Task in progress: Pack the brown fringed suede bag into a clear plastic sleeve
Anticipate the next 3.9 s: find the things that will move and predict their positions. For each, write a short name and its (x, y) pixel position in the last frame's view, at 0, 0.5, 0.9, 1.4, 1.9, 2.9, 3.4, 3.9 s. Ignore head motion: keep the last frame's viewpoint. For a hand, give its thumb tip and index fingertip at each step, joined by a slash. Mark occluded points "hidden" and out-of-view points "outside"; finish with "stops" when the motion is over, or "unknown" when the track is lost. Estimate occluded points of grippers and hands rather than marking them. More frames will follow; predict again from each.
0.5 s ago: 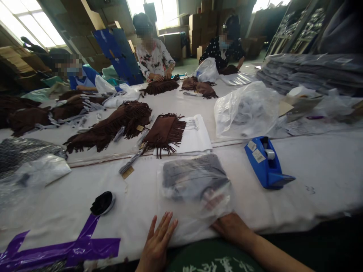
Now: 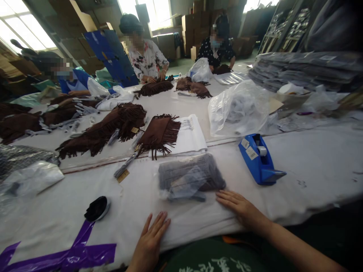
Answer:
clear plastic sleeve: (190, 193) (192, 194) (191, 183) (192, 198) (195, 195) (191, 191) (190, 192) (191, 195)
folded gray fringed bag: (190, 177) (190, 177) (190, 177) (192, 194) (194, 192) (189, 189) (189, 189) (191, 193)
left hand: (153, 236)/(170, 221) (156, 228)/(166, 218) (155, 205)/(156, 208) (154, 197)/(150, 189) (185, 189)/(183, 190) (186, 191)/(182, 188) (186, 190)/(182, 188) (184, 189)/(183, 191)
right hand: (233, 212)/(216, 203) (248, 222)/(227, 198) (230, 197)/(224, 193) (224, 195)/(224, 198) (228, 184)/(230, 192) (290, 175)/(290, 176) (286, 166)/(290, 156) unknown

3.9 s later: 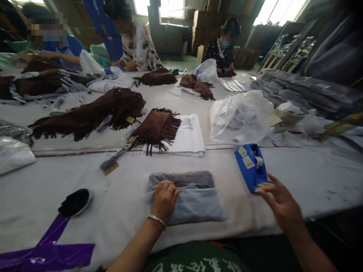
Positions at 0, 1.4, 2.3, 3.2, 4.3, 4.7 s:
clear plastic sleeve: (185, 198) (178, 207) (180, 205) (175, 203) (177, 204) (180, 200)
folded gray fringed bag: (185, 196) (177, 205) (179, 203) (174, 201) (175, 202) (178, 198)
left hand: (178, 191)/(176, 193) (147, 194)/(146, 201) stops

